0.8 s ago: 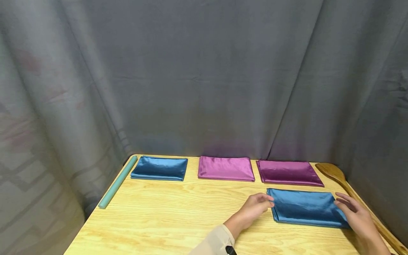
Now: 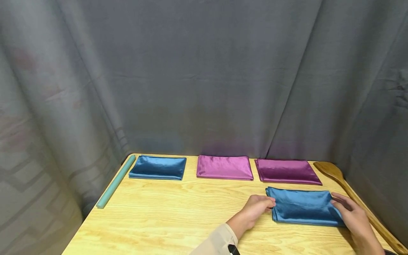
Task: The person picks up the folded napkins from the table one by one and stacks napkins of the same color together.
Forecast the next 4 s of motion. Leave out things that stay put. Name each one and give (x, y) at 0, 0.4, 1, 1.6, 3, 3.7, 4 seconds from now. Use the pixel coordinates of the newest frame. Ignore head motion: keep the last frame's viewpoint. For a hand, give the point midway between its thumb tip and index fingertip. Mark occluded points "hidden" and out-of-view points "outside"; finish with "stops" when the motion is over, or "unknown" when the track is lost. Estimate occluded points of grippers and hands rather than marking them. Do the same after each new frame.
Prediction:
folded blue satin napkin: (304, 205) (304, 206) (303, 207) (304, 209) (285, 202) (257, 190) hidden
left hand: (281, 206) (283, 206) (283, 201) (284, 204) (259, 194) (230, 183) unknown
right hand: (334, 196) (333, 197) (336, 199) (335, 203) (316, 198) (288, 185) unknown

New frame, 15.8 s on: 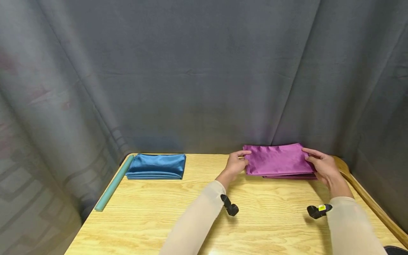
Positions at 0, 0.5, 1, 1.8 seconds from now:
folded purple satin napkin: (277, 160) (288, 164) (291, 163) (292, 164)
left hand: (253, 159) (264, 162) (268, 161) (269, 164)
right hand: (306, 152) (319, 157) (323, 158) (326, 161)

